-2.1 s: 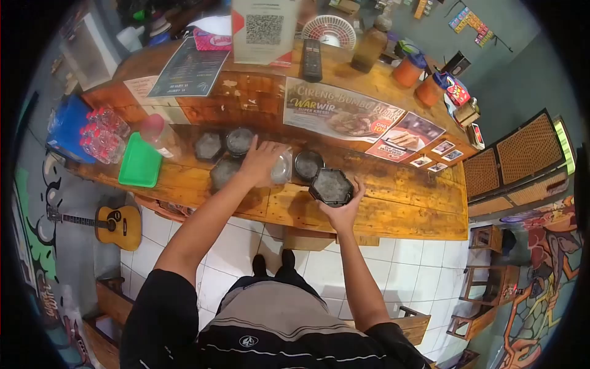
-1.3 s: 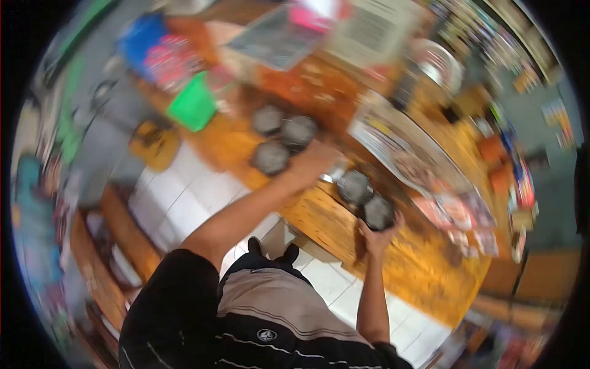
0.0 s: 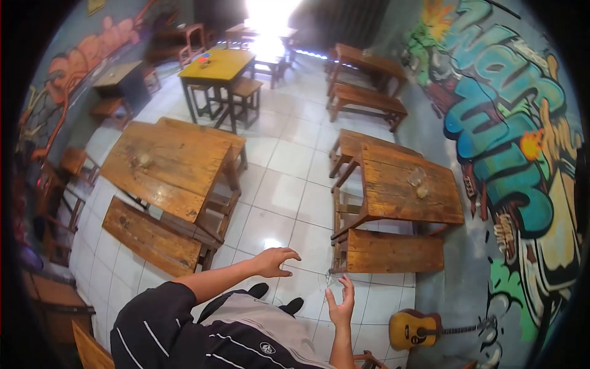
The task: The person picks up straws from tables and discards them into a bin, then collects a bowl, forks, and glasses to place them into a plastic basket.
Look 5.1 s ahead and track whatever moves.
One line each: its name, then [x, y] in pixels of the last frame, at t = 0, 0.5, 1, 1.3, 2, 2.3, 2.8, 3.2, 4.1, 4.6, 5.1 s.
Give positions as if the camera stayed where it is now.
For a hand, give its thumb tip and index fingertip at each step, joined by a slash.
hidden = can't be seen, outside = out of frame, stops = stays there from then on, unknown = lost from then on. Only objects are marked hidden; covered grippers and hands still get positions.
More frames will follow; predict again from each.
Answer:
left hand: [290, 276]/[299, 261] [289, 278]/[288, 263] [266, 197]/[265, 187] [293, 129]/[295, 121] [308, 82]/[308, 78] [311, 55]/[312, 52] [329, 41]/[330, 39] [322, 38]/[322, 36] [351, 38]/[351, 39] [352, 38]/[351, 39] [346, 37]/[345, 38]
right hand: [327, 290]/[340, 279] [322, 258]/[325, 245] [300, 175]/[301, 167] [324, 145]/[327, 141] [324, 80]/[324, 80] [326, 61]/[327, 61] [343, 53]/[344, 55] [337, 39]/[337, 41] [367, 50]/[374, 55] [373, 53]/[376, 56] [369, 47]/[369, 49]

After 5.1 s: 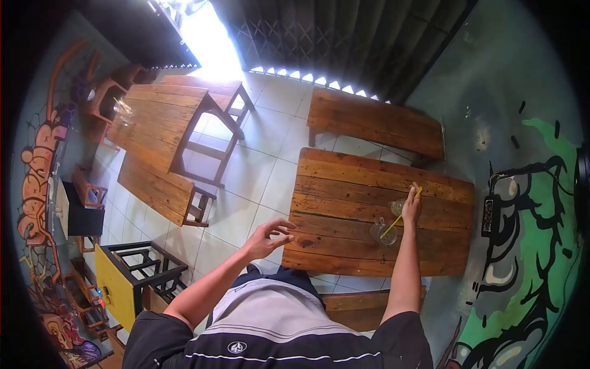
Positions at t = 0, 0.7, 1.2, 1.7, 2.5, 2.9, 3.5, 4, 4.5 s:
bunch of yellow straws: [404, 212] [239, 220] [122, 196] [93, 173] [100, 151] [123, 114] [115, 102] [72, 129] [50, 179]
yellow straw: [118, 101] [118, 101] [118, 101] [118, 101] [118, 101] [118, 101] [116, 98] [67, 158] [50, 206]
left hand: [292, 237]/[294, 229] [184, 247]/[185, 236] [125, 244]/[127, 238] [102, 240]/[103, 236] [82, 193]/[82, 190] [98, 135]/[98, 129] [117, 108]/[117, 98] [68, 159]/[67, 157] [50, 206]/[50, 205]
right hand: [414, 187]/[414, 183] [253, 200]/[249, 198] [125, 189]/[134, 194] [95, 178]/[100, 177] [102, 147]/[107, 150] [123, 108]/[130, 106] [117, 103]/[119, 101] [75, 128]/[74, 127] [51, 178]/[51, 179]

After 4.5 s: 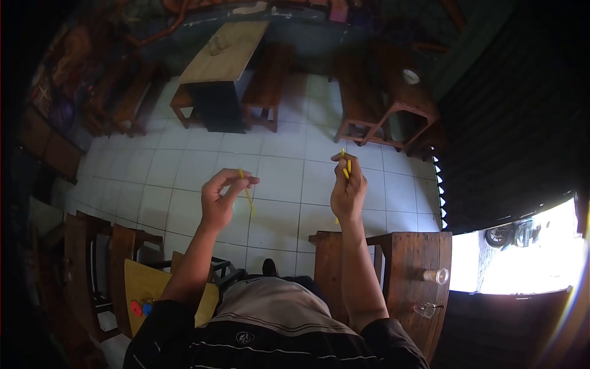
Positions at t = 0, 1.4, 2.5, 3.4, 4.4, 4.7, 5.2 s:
bunch of yellow straws: [347, 171] [259, 41] [241, 39] [237, 21] [318, 42] [341, 75] [357, 125]
yellow straw: [247, 190] [191, 63] [206, 46] [206, 32] [245, 19] [292, 38] [347, 70]
left hand: [244, 181]/[247, 177] [201, 59]/[197, 64] [213, 45]/[206, 47] [208, 29]/[208, 33] [250, 13]/[245, 20] [305, 32]/[294, 37] [359, 70]/[346, 70]
right hand: [343, 164]/[339, 159] [253, 40]/[252, 46] [232, 36]/[234, 37] [232, 20]/[232, 25] [314, 40]/[318, 43] [342, 69]/[341, 77] [360, 119]/[347, 126]

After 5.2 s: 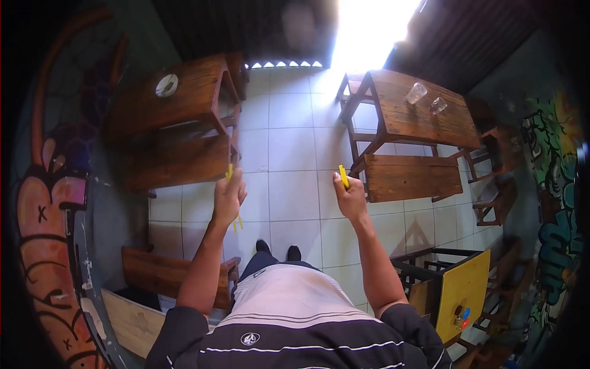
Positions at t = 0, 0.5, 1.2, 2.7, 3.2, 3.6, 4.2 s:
bunch of yellow straws: [344, 178] [324, 93] [353, 30] outside outside [407, 3] outside
yellow straw: [232, 192] [232, 96] [304, 18] outside outside outside outside
left hand: [237, 169]/[234, 193] [242, 82]/[232, 99] [314, 16]/[304, 21] outside outside outside outside
right hand: [336, 174]/[342, 191] [313, 84]/[319, 102] [349, 24]/[349, 36] outside outside/[384, 0] [405, 1]/[405, 5] outside

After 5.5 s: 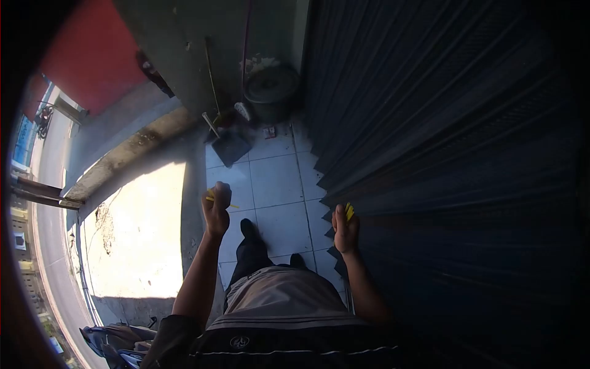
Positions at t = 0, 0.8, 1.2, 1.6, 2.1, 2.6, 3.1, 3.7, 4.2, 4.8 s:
bunch of yellow straws: [348, 214] [301, 107] [293, 117] [290, 78] [285, 67] hidden hidden hidden hidden hidden
yellow straw: [218, 200] [250, 83] [255, 115] [266, 107] hidden hidden hidden hidden hidden hidden
round gray bin lid: [271, 84] [271, 84] [271, 84] [272, 70] [268, 68] [271, 72] [274, 83] stops
left hand: [217, 183]/[222, 203] [251, 75]/[251, 84] [245, 104]/[251, 114] [265, 101]/[262, 107] [244, 72]/[252, 77] [249, 84]/[251, 88] [260, 107]/[262, 114] [274, 112]/[261, 112] [301, 295]/[304, 267] outside/[367, 361]
right hand: [340, 206]/[339, 226] [296, 96]/[292, 108] [292, 102]/[290, 111] [291, 66]/[287, 73] [286, 58]/[279, 62] [285, 86]/[291, 95] [295, 155]/[299, 163] [295, 153]/[293, 161] [303, 348]/[291, 337] outside

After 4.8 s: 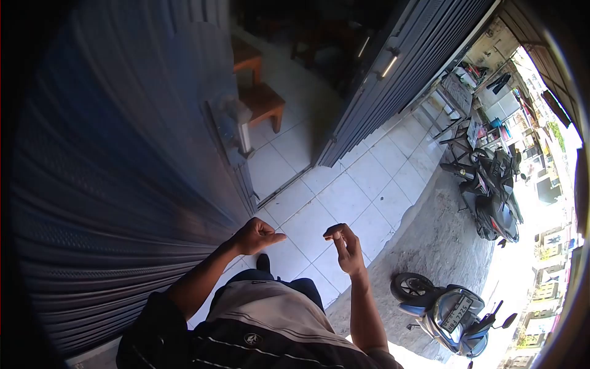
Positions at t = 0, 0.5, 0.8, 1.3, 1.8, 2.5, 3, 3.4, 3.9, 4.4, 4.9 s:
clear plastic cup: hidden hidden [212, 46] [212, 46] [212, 46] [212, 46] [212, 46] [212, 46] [212, 46] [213, 46] [224, 25]
clear glass mug: hidden hidden hidden [187, 56] [187, 56] [187, 56] [187, 56] [187, 56] [187, 56] [186, 60] [211, 32]
left hand: [281, 236]/[256, 242] [338, 132]/[317, 136] [323, 81]/[306, 89] [256, 35]/[249, 44] [244, 28]/[234, 31] [242, 19]/[233, 19] [259, 7]/[253, 7] [237, 18]/[238, 18] [207, 44]/[194, 53] [190, 57]/[182, 64] [214, 33]/[208, 33]
right hand: [335, 231]/[329, 236] [380, 154]/[373, 164] [348, 86]/[345, 96] [293, 21]/[291, 27] [282, 1]/[279, 5] [282, 5]/[280, 8] outside/[276, 3] [264, 12]/[266, 15] [225, 37]/[216, 36] [221, 43]/[205, 45] [228, 24]/[218, 23]

